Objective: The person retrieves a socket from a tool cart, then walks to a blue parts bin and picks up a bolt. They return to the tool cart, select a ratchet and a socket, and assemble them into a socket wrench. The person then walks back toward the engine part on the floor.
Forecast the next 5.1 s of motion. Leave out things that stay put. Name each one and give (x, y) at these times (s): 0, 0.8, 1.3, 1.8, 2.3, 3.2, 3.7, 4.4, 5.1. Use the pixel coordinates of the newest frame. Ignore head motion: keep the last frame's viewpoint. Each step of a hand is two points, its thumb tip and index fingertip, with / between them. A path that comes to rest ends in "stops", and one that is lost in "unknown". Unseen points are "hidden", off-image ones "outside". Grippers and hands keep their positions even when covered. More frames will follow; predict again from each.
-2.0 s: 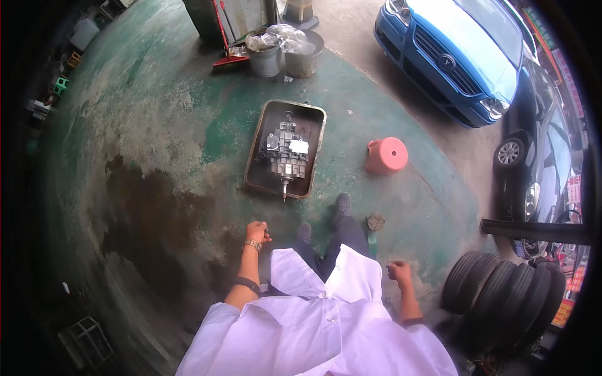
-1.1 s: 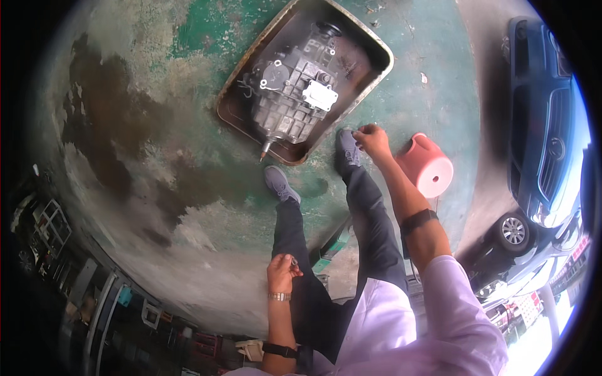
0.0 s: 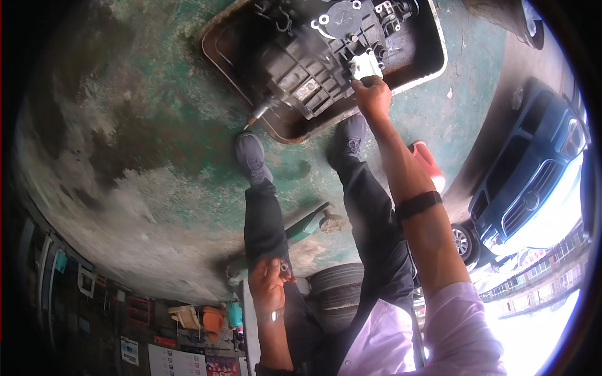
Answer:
small steel socket: (284, 267) (293, 259) (293, 257) (301, 253) (307, 249) (306, 250) (301, 248) (300, 246) (296, 247)
larger steel socket: (367, 82) (363, 79) (379, 85) (390, 71) (388, 66) (387, 67) (375, 49) (378, 49) (362, 64)
left hand: (275, 261)/(279, 264) (283, 252)/(289, 255) (285, 251)/(288, 254) (293, 246)/(297, 249) (299, 243)/(303, 246) (297, 243)/(302, 246) (294, 241)/(299, 244) (292, 239)/(297, 243) (287, 240)/(293, 243)
right hand: (356, 82)/(362, 83) (351, 78)/(357, 82) (370, 83)/(376, 86) (380, 67)/(384, 72) (380, 66)/(382, 65) (380, 67)/(385, 67) (371, 54)/(377, 55) (371, 50)/(372, 53) (358, 68)/(361, 66)

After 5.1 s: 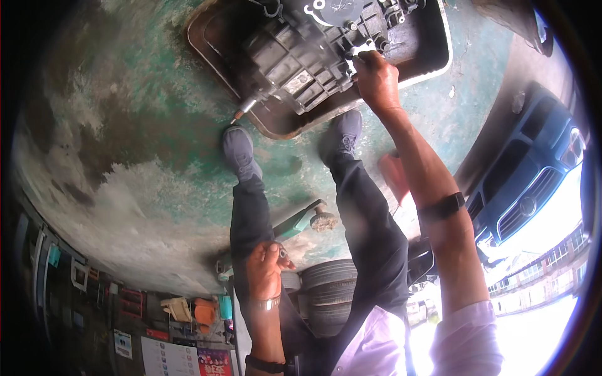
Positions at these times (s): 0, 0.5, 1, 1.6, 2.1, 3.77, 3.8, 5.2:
small steel socket: (282, 253) (285, 252) (287, 279) outside hidden hidden hidden hidden
larger steel socket: (361, 56) (358, 53) (350, 155) outside outside hidden hidden hidden
left hand: (274, 245)/(279, 248) (277, 243)/(282, 246) (278, 273)/(283, 271) outside outside (127, 307)/(132, 306) (125, 305)/(130, 304) unknown
right hand: (356, 61)/(360, 58) (350, 56)/(359, 58) (340, 165)/(349, 150) outside outside unknown

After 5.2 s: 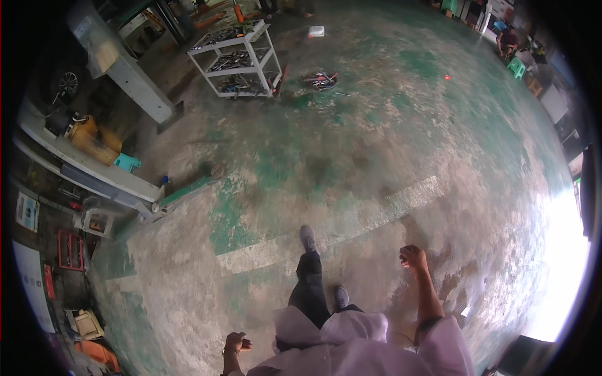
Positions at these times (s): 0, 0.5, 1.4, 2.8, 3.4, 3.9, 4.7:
larger steel socket: (404, 258) (389, 186) (359, 97) hidden hidden hidden hidden
left hand: (244, 334)/(246, 340) (244, 188)/(244, 193) (252, 114)/(252, 118) (310, 74)/(311, 76) (305, 71)/(308, 72) (305, 75)/(307, 78) (306, 76)/(308, 78)
right hand: (404, 252)/(402, 254) (381, 269)/(381, 274) (357, 95)/(359, 98) (331, 94)/(331, 94) (329, 96)/(329, 96) (330, 98)/(329, 98) (325, 93)/(325, 94)

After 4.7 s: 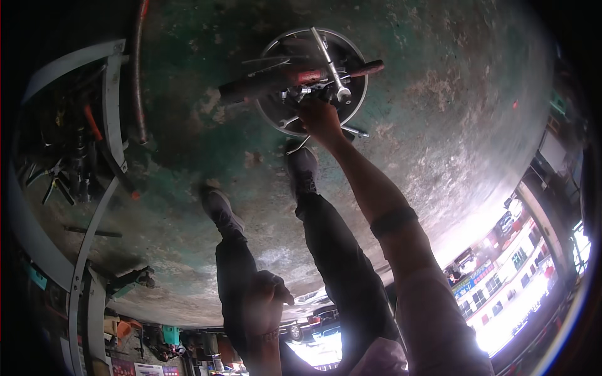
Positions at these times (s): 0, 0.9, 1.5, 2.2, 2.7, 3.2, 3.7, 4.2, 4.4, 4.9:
black and red tubular tool: (271, 82) (264, 85) (271, 99) (283, 122) (287, 128) stops
left hand: (269, 288)/(273, 279) (273, 284)/(275, 276) (279, 281)/(278, 273) (277, 280)/(278, 272) (277, 279)/(278, 271) (275, 277)/(277, 270) (278, 273)/(280, 267) stops
right hand: (301, 116)/(301, 110) (278, 89)/(285, 68) (293, 86)/(295, 77) (301, 111)/(299, 98) (308, 125)/(304, 107) (280, 98)/(281, 89) (285, 93)/(285, 88) (275, 128)/(269, 123) (275, 131)/(269, 126) (342, 63)/(334, 66)

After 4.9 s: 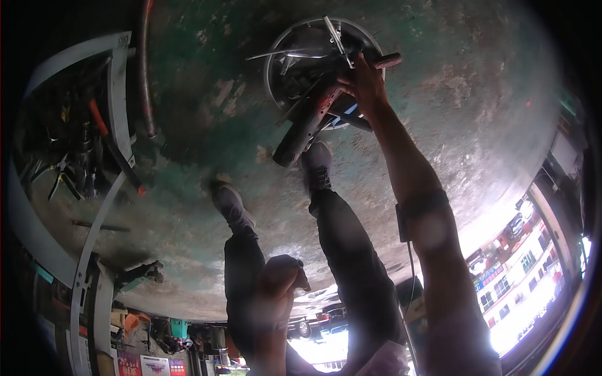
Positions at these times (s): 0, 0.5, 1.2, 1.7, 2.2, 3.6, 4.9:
small steel socket: hidden (294, 252) (249, 227) (248, 237) (254, 244) hidden hidden
chrome ratchet wrench: (341, 47) (353, 137) (253, 282) (224, 292) (237, 292) (335, 114) (330, 89)
black and red tubular tool: (308, 122) (308, 122) (308, 122) (308, 122) (308, 122) (308, 122) (288, 82)
left hand: (292, 272)/(293, 263) (285, 258)/(289, 252) (234, 233)/(248, 228) (232, 244)/(248, 236) (235, 250)/(249, 247) (267, 250)/(274, 249) (264, 246)/(269, 249)
right hand: (358, 54)/(349, 58) (350, 100)/(343, 99) (302, 223)/(300, 245) (291, 241)/(300, 272) (290, 254)/(290, 273) (325, 112)/(349, 118) (278, 128)/(280, 122)

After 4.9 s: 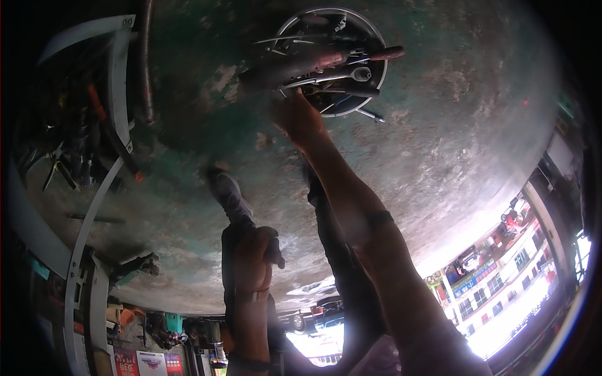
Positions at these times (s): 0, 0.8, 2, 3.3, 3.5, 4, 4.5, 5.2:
left hand: (266, 232)/(270, 235) (262, 234)/(265, 232) (298, 252)/(305, 254) (294, 302)/(302, 299) (286, 305)/(294, 305) (190, 327)/(195, 324) (175, 324)/(180, 320) (146, 319)/(149, 321)
right hand: (279, 115)/(281, 110) (305, 104)/(308, 83) (319, 159)/(318, 144) (358, 185)/(358, 172) (366, 182)/(367, 167) (230, 261)/(231, 246) (164, 282)/(165, 265) (141, 273)/(140, 261)

